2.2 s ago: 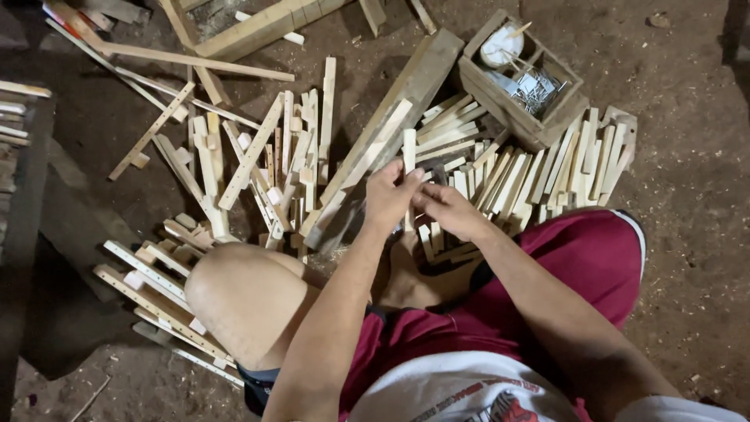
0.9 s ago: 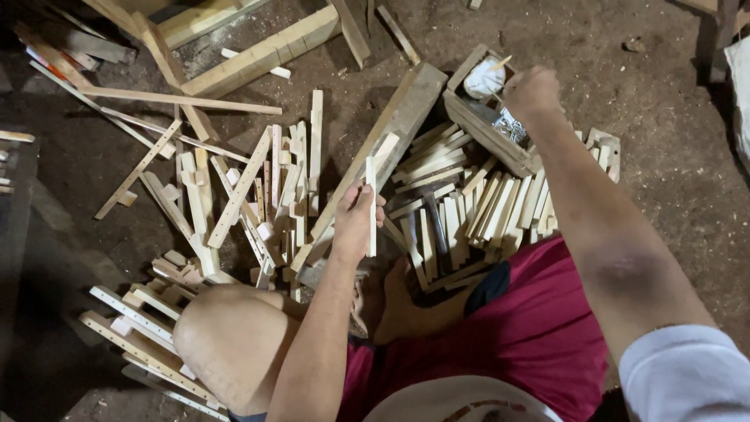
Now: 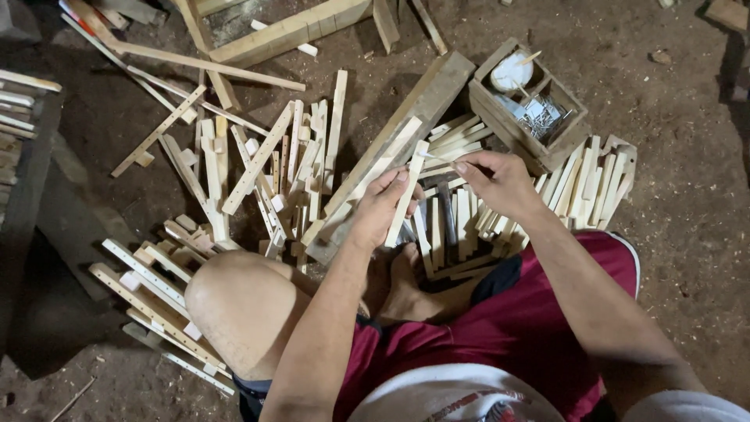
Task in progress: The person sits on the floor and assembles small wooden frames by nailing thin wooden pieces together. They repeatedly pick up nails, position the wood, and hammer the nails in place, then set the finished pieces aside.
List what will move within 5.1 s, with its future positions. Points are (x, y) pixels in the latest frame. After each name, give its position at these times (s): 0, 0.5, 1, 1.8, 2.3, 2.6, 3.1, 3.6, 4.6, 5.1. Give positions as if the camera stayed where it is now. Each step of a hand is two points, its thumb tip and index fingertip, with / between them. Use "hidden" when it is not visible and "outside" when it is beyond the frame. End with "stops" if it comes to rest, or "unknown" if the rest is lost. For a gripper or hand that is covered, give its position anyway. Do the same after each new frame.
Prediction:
short pale wooden stick: (407, 193) (409, 196) (409, 195) (395, 187) (387, 177) (383, 169) (379, 173) (381, 171) (370, 174) (374, 169)
thin glue applicator stick: (443, 161) (446, 160) (448, 158) (524, 77) (509, 92) (413, 216) (405, 221) (405, 218) (524, 82) (524, 82)
left hand: (404, 176)/(413, 168) (407, 177)/(415, 170) (407, 177)/(415, 170) (394, 166)/(406, 160) (381, 156)/(395, 152) (377, 152)/(389, 141) (372, 155)/(385, 144) (373, 154)/(385, 142) (381, 166)/(378, 158) (395, 159)/(384, 148)
right hand: (458, 164)/(453, 163) (463, 163)/(456, 172) (459, 157)/(453, 165) (538, 102)/(518, 104) (524, 102)/(518, 98) (435, 219)/(430, 210) (422, 225)/(417, 217) (422, 223)/(417, 215) (497, 133)/(497, 128) (533, 124)/(530, 123)

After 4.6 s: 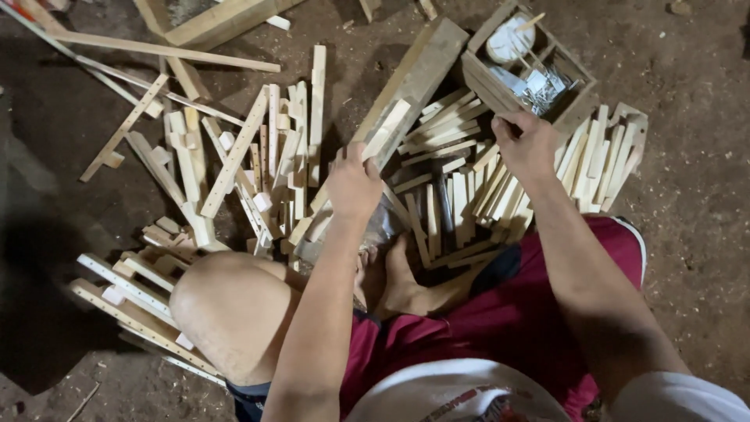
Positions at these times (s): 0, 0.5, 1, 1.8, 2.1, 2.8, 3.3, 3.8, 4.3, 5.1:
dark metal hammer: (444, 203) (444, 203) (444, 203) (444, 203) (444, 203) (444, 203) (444, 203) (438, 201) (439, 179) (410, 170)
small metal nail: hidden hidden hidden (548, 97) (549, 106) (388, 155) (368, 156) (373, 153) stops
left hand: (369, 162)/(365, 153) (385, 152)/(372, 140) (380, 151)/(371, 148) (382, 153)/(377, 142) (384, 152)/(375, 143) (386, 151)/(385, 143) (380, 151)/(379, 145) (379, 149)/(382, 145) (379, 147)/(382, 142) (380, 149)/(375, 144)
right hand: (496, 121)/(496, 114) (536, 101)/(532, 101) (534, 98)/(533, 95) (552, 89)/(552, 84) (564, 95)/(561, 85) (389, 161)/(394, 144) (453, 192)/(458, 194) (433, 211)/(439, 211) (439, 199)/(439, 197) (425, 193)/(418, 197)

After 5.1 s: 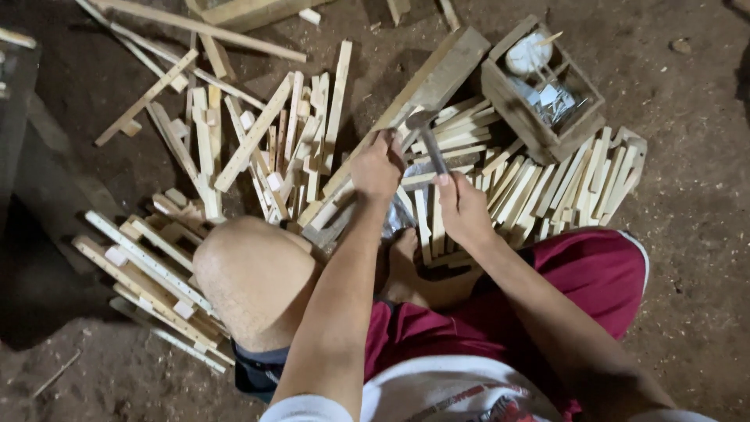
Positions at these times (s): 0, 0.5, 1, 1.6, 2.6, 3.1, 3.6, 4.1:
dark metal hammer: (434, 152) (436, 155) (423, 154) (436, 159) (450, 204) stops
right hand: (443, 179)/(434, 185) (444, 184)/(432, 188) (431, 181)/(429, 191) (439, 187)/(432, 192) (538, 131)/(535, 127) (548, 116)/(546, 116) (557, 114)/(554, 117) (580, 97)/(577, 99)

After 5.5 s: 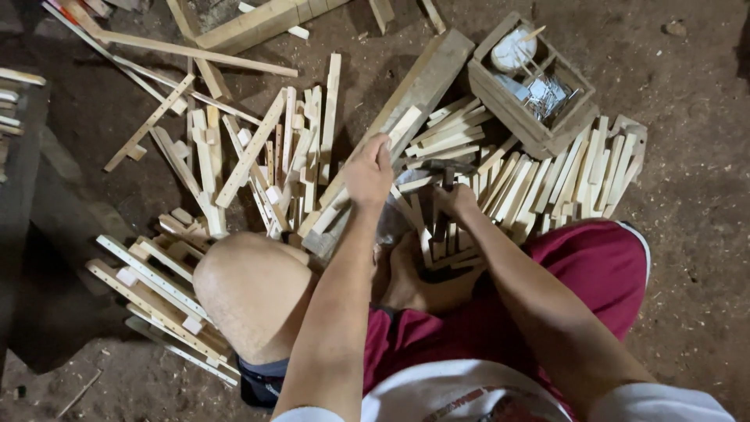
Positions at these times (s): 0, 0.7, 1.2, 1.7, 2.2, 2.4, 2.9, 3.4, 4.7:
short pale wooden stick: (370, 165) (370, 165) (371, 164) (371, 163) (361, 167) (341, 158) (368, 167) (371, 167) (367, 161)
long wooden strip with holes and blocks: (362, 170) (361, 169) (362, 168) (362, 167) (358, 167) (349, 155) (365, 170) (364, 171) (361, 165)
dark metal hammer: (445, 202) (419, 156) (426, 150) (428, 150) (456, 181) (452, 190) (455, 210) stops
left hand: (389, 144)/(393, 136) (392, 144)/(390, 141) (394, 154)/(390, 141) (393, 154)/(389, 146) (376, 164)/(363, 164) (347, 140)/(332, 148) (391, 174)/(365, 178) (392, 156)/(381, 147) (393, 140)/(388, 136)
right hand: (437, 194)/(448, 201) (427, 177)/(428, 184) (428, 171)/(430, 183) (428, 172)/(428, 179) (459, 175)/(449, 196) (459, 197)/(465, 203) (437, 140)/(427, 153) (539, 93)/(539, 102) (399, 142)/(397, 129)

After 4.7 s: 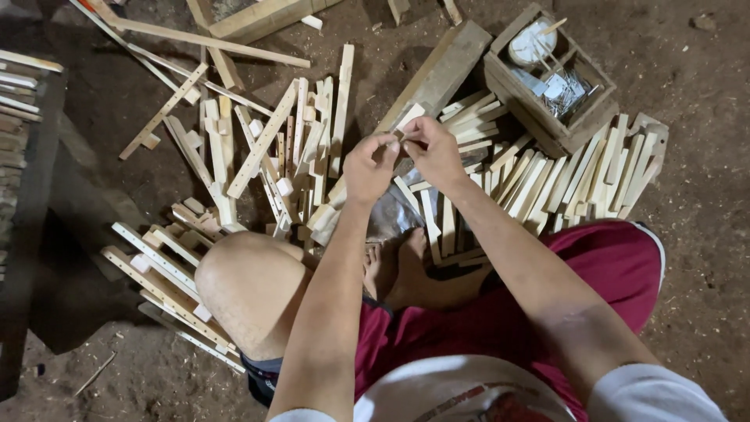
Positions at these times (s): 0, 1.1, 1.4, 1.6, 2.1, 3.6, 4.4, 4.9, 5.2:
dark metal hammer: (462, 211) (437, 153) (414, 151) (413, 153) (417, 156) (448, 207) stops
small metal nail: hidden hidden hidden hidden hidden hidden (580, 97) (401, 139) (402, 144)
right hand: (406, 143)/(404, 130) (440, 180)/(442, 184) (424, 180)/(428, 188) (420, 179)/(427, 190) (416, 184)/(430, 196) (555, 111)/(557, 112) (581, 96)/(576, 93) (409, 138)/(409, 133) (399, 143)/(402, 140)

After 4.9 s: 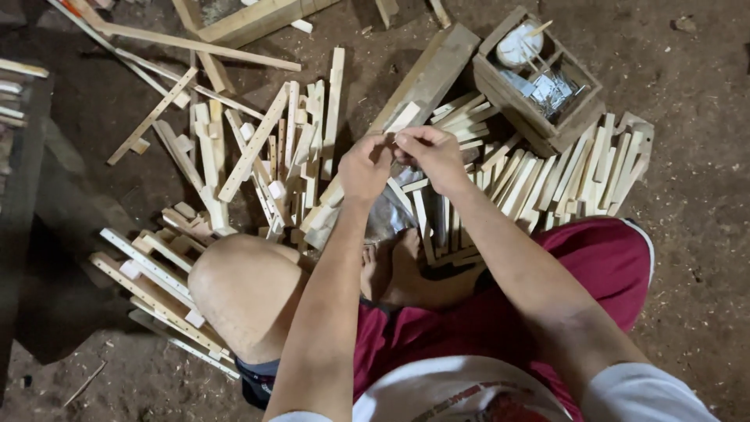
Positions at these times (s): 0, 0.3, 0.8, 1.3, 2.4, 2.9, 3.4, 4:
long wooden strip with holes and blocks: (362, 166) (362, 168) (361, 169) (361, 167) (360, 168) (361, 167) (383, 171) (374, 160)
dark metal hammer: (439, 211) (439, 211) (444, 209) (420, 150) (416, 152) (445, 161) (441, 214) (449, 208)
left hand: (391, 145)/(389, 138) (394, 146)/(393, 142) (385, 142)/(387, 137) (387, 143)/(386, 137) (394, 150)/(382, 154) (380, 160)/(367, 141) (376, 156)/(376, 151) (391, 161)/(377, 149)
right hand: (401, 138)/(400, 133) (391, 142)/(394, 140) (434, 200)/(452, 200) (433, 174)/(426, 162) (418, 173)/(421, 183) (454, 175)/(450, 189) (413, 194)/(417, 191) (468, 158)/(467, 149)

